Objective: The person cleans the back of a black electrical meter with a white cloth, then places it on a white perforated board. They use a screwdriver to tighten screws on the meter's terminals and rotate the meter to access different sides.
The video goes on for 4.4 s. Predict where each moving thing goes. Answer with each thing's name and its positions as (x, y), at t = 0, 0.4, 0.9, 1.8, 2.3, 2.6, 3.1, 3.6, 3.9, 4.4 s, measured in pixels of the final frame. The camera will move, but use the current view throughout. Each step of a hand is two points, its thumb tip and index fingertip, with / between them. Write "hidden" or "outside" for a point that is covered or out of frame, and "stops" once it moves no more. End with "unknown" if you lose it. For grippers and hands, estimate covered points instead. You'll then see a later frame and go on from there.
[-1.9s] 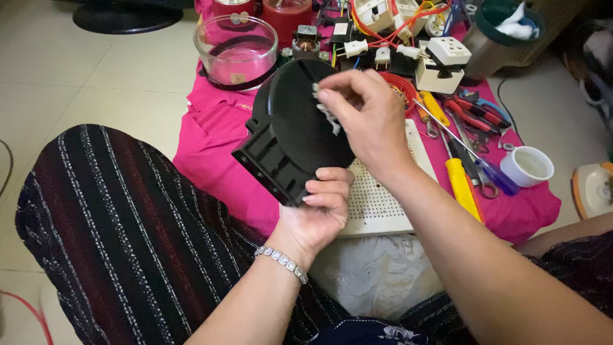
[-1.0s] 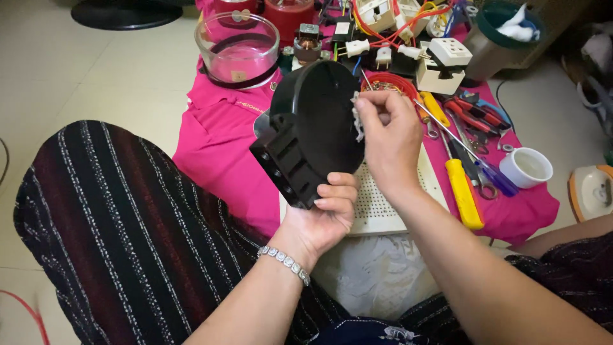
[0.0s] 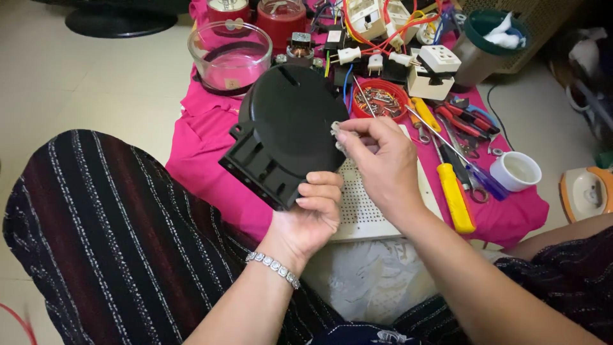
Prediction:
black electrical meter: (285, 134) (281, 134) (289, 132) (287, 127) (293, 122) (294, 120) (294, 127) (290, 150) (292, 126) (300, 128)
small white cloth: (339, 136) (292, 161) (293, 161) (278, 169) (262, 150) (254, 135) (245, 136) (260, 121) (278, 146) (305, 164)
left hand: (312, 169)/(306, 172) (312, 166)/(310, 164) (312, 171)/(326, 172) (306, 166)/(324, 165) (307, 160)/(324, 161) (308, 160)/(325, 161) (312, 166)/(331, 164) (314, 169)/(336, 173) (311, 167)/(340, 168) (313, 163)/(333, 158)
right hand: (340, 137)/(340, 128) (306, 170)/(296, 158) (303, 174)/(297, 160) (293, 173)/(284, 167) (276, 157)/(272, 150) (264, 152)/(257, 139) (252, 139)/(251, 134) (277, 127)/(270, 114) (294, 156)/(287, 143) (319, 173)/(309, 163)

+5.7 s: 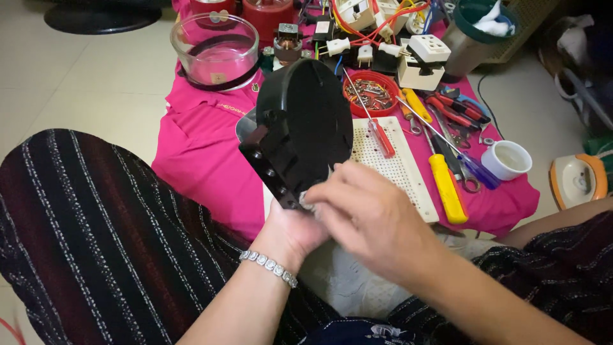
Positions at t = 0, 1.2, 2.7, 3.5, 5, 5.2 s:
black electrical meter: (299, 129) (296, 119) (302, 129) (300, 121) (327, 137) (333, 141)
small white cloth: (308, 198) (305, 168) (298, 123) (296, 142) (413, 135) (407, 126)
left hand: (298, 149)/(333, 153) (316, 153)/(341, 153) (290, 195)/(307, 197) (301, 164)/(324, 167) (287, 150)/(266, 117) (295, 156)/(275, 121)
right hand: (322, 211)/(310, 204) (315, 183)/(312, 170) (314, 137)/(315, 131) (311, 150)/(309, 146) (421, 123)/(419, 118) (380, 138)/(371, 138)

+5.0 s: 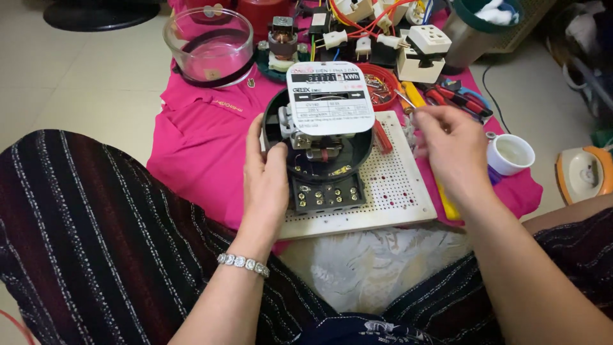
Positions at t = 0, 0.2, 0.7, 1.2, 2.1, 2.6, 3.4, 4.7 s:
black electrical meter: (324, 132) (330, 136) (347, 153) (349, 161) (348, 165) (347, 168) (344, 173) (354, 181)
small metal bracket: hidden hidden hidden hidden hidden (402, 111) (336, 116) (329, 121)
left hand: (283, 146)/(262, 113) (291, 152)/(271, 117) (300, 146)/(287, 134) (295, 145)/(294, 141) (291, 146)/(285, 145) (296, 141)/(296, 137) (313, 111)/(314, 138) (322, 116)/(311, 124)
right hand: (420, 117)/(418, 112) (378, 132)/(369, 133) (379, 144)/(384, 160) (404, 142)/(398, 153) (467, 143)/(486, 146) (413, 99)/(406, 103) (340, 110)/(335, 103) (332, 111)/(326, 109)

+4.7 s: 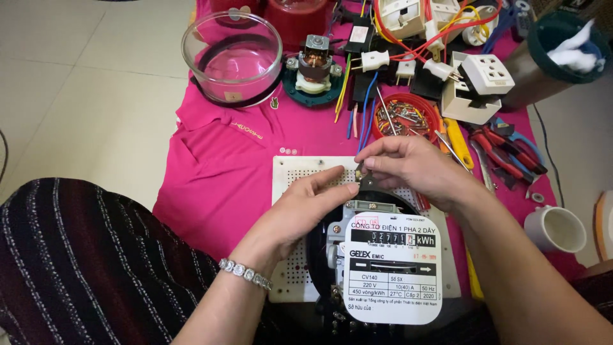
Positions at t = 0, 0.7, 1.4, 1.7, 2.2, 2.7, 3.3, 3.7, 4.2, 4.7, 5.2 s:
black electrical meter: (381, 264) (374, 260) (372, 259) (373, 259) (374, 259) (375, 260) (376, 260) (376, 259) (376, 259) (373, 260) (365, 257)
small metal bracket: (360, 172) (348, 177) (347, 177) (348, 180) hidden hidden (352, 179) hidden hidden hidden hidden
left hand: (356, 188)/(339, 172) (352, 189)/(338, 176) (350, 189)/(338, 176) (349, 189)/(338, 176) (347, 188)/(336, 177) (349, 190)/(341, 178) (346, 190)/(345, 180) (345, 191)/(344, 180) (344, 191)/(344, 181) (344, 193)/(347, 183) (337, 189)/(348, 178)
right hand: (366, 163)/(359, 157) (363, 178)/(352, 169) (362, 179)/(352, 169) (364, 180)/(350, 174) (363, 186)/(353, 179) (366, 190)/(355, 189) (360, 172)/(353, 172) (359, 177)/(351, 180) (361, 183)/(350, 188) (401, 164)/(395, 157) (511, 191)/(521, 191)

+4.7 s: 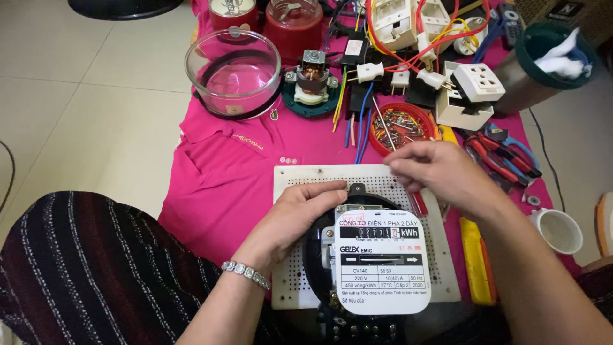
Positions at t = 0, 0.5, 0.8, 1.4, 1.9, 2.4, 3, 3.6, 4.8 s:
black electrical meter: (372, 262) (364, 259) (363, 259) (353, 236) (354, 236) (351, 236) stops
red-handled screwdriver: (395, 147) (395, 147) (395, 147) (395, 147) (395, 147) (395, 147) (405, 160) (463, 262) (471, 281)
left hand: (341, 197)/(344, 188) (334, 194)/(345, 183) (334, 194)/(344, 183) (316, 172)/(327, 163) (316, 174)/(326, 168) (314, 173)/(317, 166) (316, 174)/(317, 166) (316, 176)/(325, 169) (316, 177)/(326, 170)
right hand: (395, 168)/(389, 162) (505, 191)/(515, 190) (496, 189)/(506, 195) (506, 175)/(512, 186) (442, 167)/(441, 165) (390, 179)/(392, 175) (397, 170)/(398, 164) (450, 254)/(436, 229) (444, 257)/(433, 234)

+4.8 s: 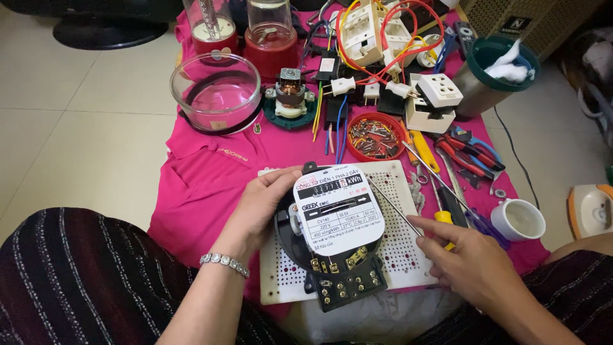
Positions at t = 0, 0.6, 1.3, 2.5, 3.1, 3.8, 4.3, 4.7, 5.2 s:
red-handled screwdriver: (410, 223) (408, 222) (399, 211) (403, 210) (407, 212) (375, 183) stops
left hand: (298, 177)/(308, 171) (298, 177)/(307, 172) (307, 177)/(317, 176) (320, 169)/(313, 176) (313, 167)/(306, 175) (317, 149)/(332, 140) (307, 146)/(314, 141) stops
right hand: (420, 242)/(410, 223) (420, 242)/(410, 224) (412, 231)/(400, 213) (416, 229)/(404, 214) (422, 231)/(409, 218) (395, 209)/(379, 189) stops

